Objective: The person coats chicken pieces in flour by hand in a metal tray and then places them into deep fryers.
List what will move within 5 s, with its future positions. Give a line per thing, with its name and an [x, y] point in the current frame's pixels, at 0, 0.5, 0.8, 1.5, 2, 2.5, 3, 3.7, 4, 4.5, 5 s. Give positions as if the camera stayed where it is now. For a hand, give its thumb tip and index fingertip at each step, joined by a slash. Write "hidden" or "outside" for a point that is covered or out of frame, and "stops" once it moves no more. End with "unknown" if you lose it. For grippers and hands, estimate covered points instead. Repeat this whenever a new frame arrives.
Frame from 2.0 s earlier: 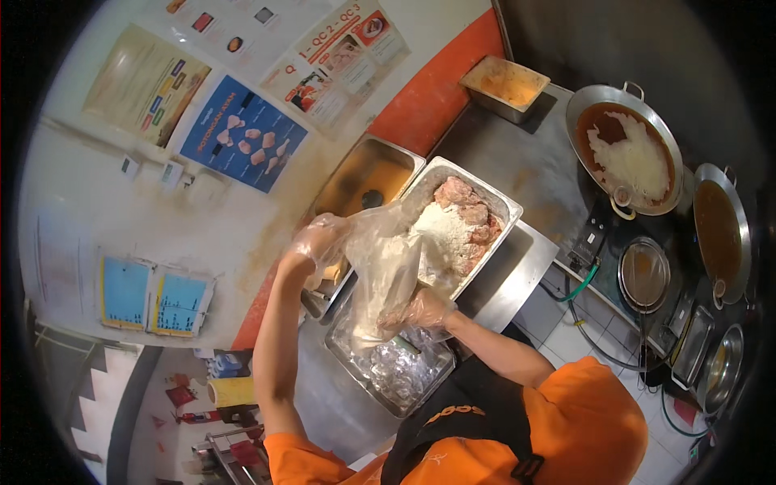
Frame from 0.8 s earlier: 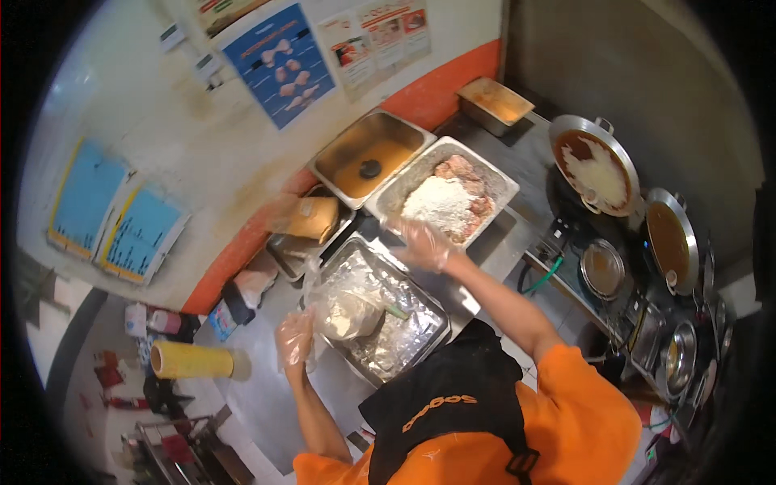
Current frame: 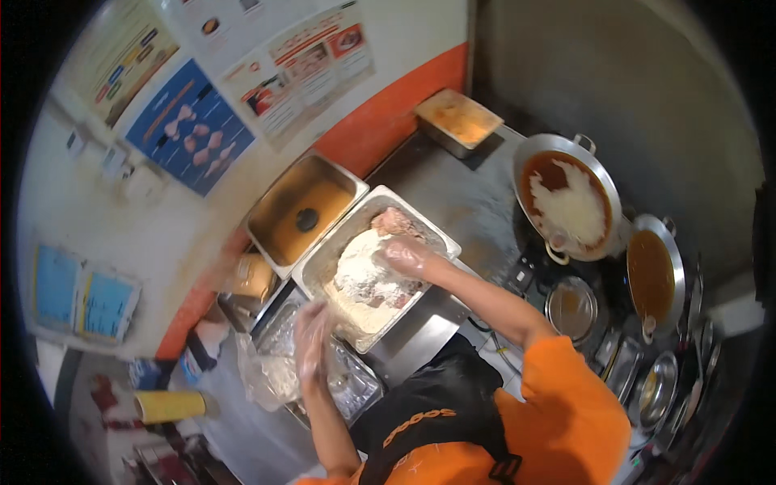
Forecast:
pile of floured chicken pieces: [382, 258] [370, 258] [375, 256] [392, 258] [393, 265] [386, 259] [396, 265] [393, 272] [399, 275] [405, 289] [408, 287]
left hand: [326, 317]/[326, 308] [355, 249]/[358, 258] [345, 252]/[355, 257] [374, 261]/[376, 269] [359, 283]/[364, 281] [377, 271]/[381, 285] [370, 290]/[375, 296] [351, 288]/[361, 286] [355, 294]/[369, 294] [349, 311]/[369, 303] [362, 294]/[368, 305]
right hand: [379, 255]/[387, 258] [399, 270]/[412, 249] [393, 260]/[395, 245] [391, 277]/[404, 240] [416, 258]/[417, 253] [381, 259]/[384, 245] [412, 260]/[411, 264] [376, 230]/[372, 221] [369, 250]/[374, 240] [357, 302]/[349, 290] [382, 272]/[373, 267]

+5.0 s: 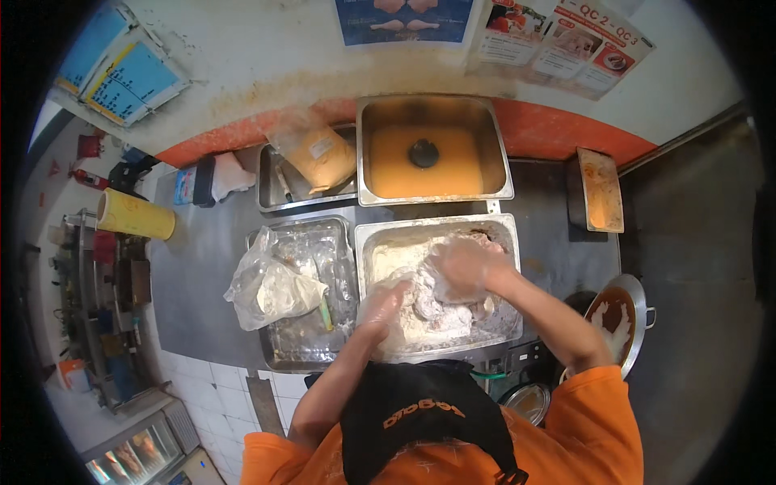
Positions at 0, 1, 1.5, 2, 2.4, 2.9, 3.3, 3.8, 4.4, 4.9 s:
clear plastic bag of flour: [272, 286] [272, 286] [272, 286] [272, 286] [272, 286] [272, 286] [272, 286] [272, 286] [282, 273] [279, 288]
pile of floured chicken pieces: [444, 291] [454, 273] [436, 280] [437, 273] [438, 278] [437, 281] [435, 291] [422, 302] [430, 350] [430, 350]
left hand: [409, 279]/[400, 282] [448, 273]/[433, 266] [384, 303]/[393, 303] [418, 295]/[427, 296] [402, 278]/[408, 287] [410, 284]/[418, 284] [439, 275]/[458, 269] [321, 305]/[364, 288] [272, 327]/[280, 307] [257, 315]/[275, 285]
right hand: [448, 282]/[442, 265] [445, 305]/[465, 262] [470, 292]/[481, 265] [445, 291]/[464, 275] [464, 283]/[461, 285] [453, 304]/[469, 265] [434, 281]/[440, 270] [463, 260]/[468, 236] [258, 322]/[262, 317] [305, 346]/[282, 322]

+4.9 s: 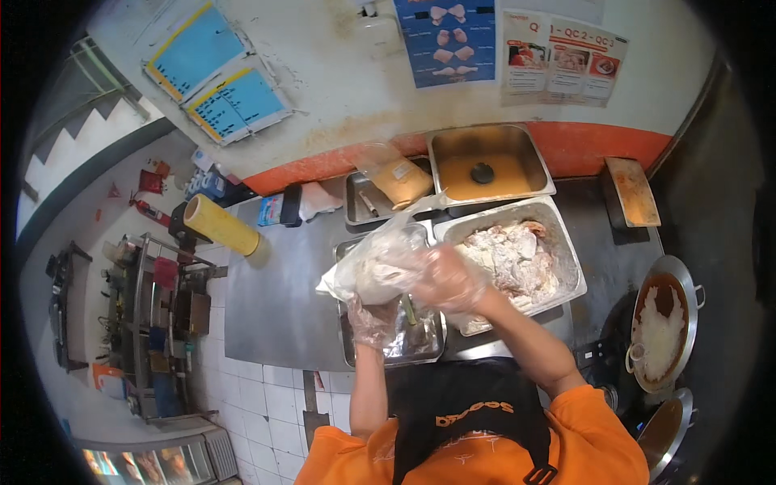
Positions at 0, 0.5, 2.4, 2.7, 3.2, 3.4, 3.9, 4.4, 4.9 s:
clear plastic bag of flour: [378, 264] [458, 241] [429, 259] [405, 267] [381, 285] [366, 278] [360, 280] stops
left hand: [354, 293]/[370, 272] [421, 256]/[412, 234] [393, 303]/[408, 282] [394, 303]/[408, 285] [390, 318]/[405, 306] [371, 314]/[384, 301] [372, 315]/[385, 306] [438, 289]/[454, 276] [483, 271]/[481, 279]
right hand: [411, 282]/[393, 263] [531, 240]/[524, 236] [384, 279]/[383, 264] [341, 302]/[342, 300] [323, 330]/[325, 329] [326, 323]/[327, 323] [401, 302]/[396, 296] [494, 276]/[487, 268] [509, 281]/[497, 263]

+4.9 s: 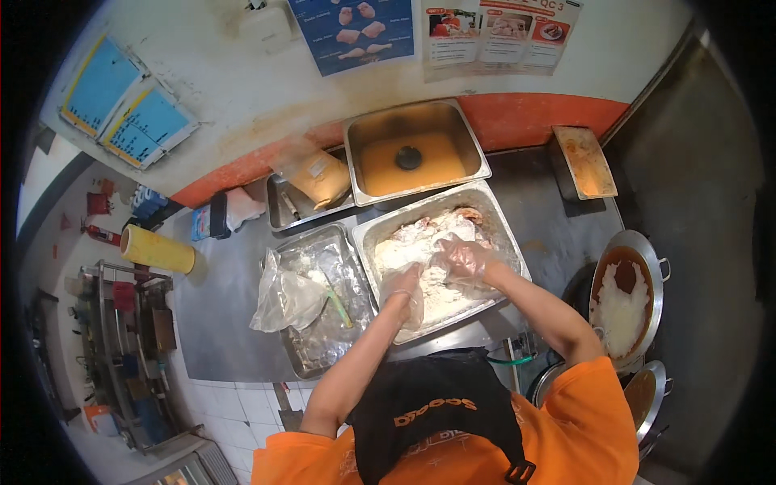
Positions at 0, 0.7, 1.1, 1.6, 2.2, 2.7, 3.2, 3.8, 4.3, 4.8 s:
pile of floured chicken pieces: [436, 257] [437, 256] [435, 259] [435, 265] [440, 262] [445, 268] stops
deep metal breading tray: [441, 261] [441, 261] [441, 261] [441, 276] [445, 271] [445, 271] [445, 271] [440, 272] [442, 270] [445, 268]
left hand: [419, 267]/[419, 274] [422, 265]/[411, 274] [407, 292]/[410, 296] [428, 286]/[422, 295] [423, 270]/[427, 282] [415, 246]/[419, 255] [409, 277]/[408, 280] [435, 238]/[421, 242] [397, 281]/[401, 277] [422, 256]/[426, 267]
right hand: [448, 276]/[434, 257] [451, 264]/[437, 228] [480, 289]/[488, 254] [445, 300]/[471, 260] [445, 282]/[445, 284] [464, 271]/[460, 269] [474, 257]/[484, 243] [455, 241]/[456, 232] [461, 279]/[450, 264] [442, 265]/[450, 231]

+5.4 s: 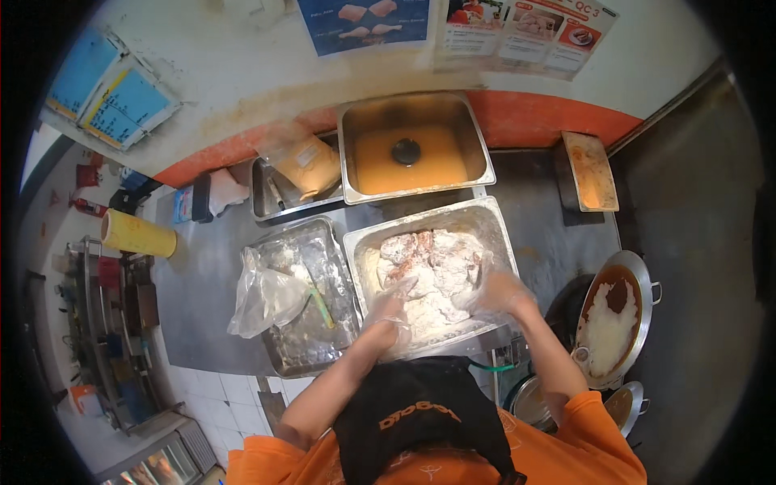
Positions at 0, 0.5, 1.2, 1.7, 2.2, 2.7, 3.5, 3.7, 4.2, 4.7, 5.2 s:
left hand: [411, 284]/[413, 282] [416, 266]/[432, 271] [407, 264]/[415, 270] [395, 239]/[406, 250] [405, 257]/[414, 260] [399, 259]/[395, 263] [420, 234]/[417, 241] [405, 263]/[404, 265] [411, 254]/[422, 268] [420, 242]/[416, 248] [396, 243]/[402, 245]
right hand: [468, 302]/[490, 259] [452, 281]/[474, 264] [447, 271]/[435, 278] [455, 288]/[450, 287] [455, 295]/[461, 292] [425, 283]/[427, 282] [452, 265]/[463, 263] [471, 276]/[482, 265] [430, 282]/[436, 282] [430, 265]/[430, 267] [477, 262]/[470, 268]

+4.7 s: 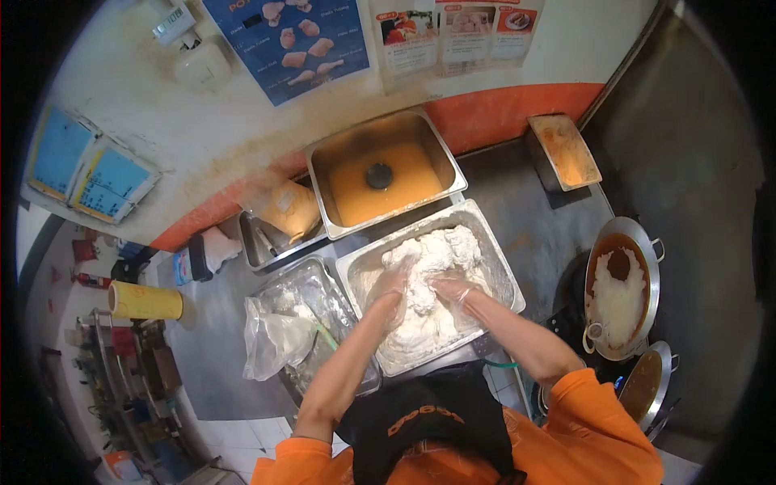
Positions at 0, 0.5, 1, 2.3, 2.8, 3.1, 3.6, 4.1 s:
pile of floured chicken pieces: [428, 284] [431, 288] [431, 283] [407, 284] [421, 285] [426, 288] [429, 285] [424, 281]
left hand: [410, 261]/[409, 267] [387, 267]/[394, 267] [421, 260]/[412, 260] [373, 281]/[387, 274] [408, 286]/[415, 275] [419, 312]/[420, 294] [403, 317]/[406, 297] [391, 300]/[404, 284]
right hand: [425, 281]/[427, 283] [467, 268]/[463, 275] [448, 259]/[464, 245] [460, 276]/[463, 272] [455, 293]/[456, 293] [453, 297]/[456, 297] [457, 300]/[459, 296] [457, 305]/[460, 300]

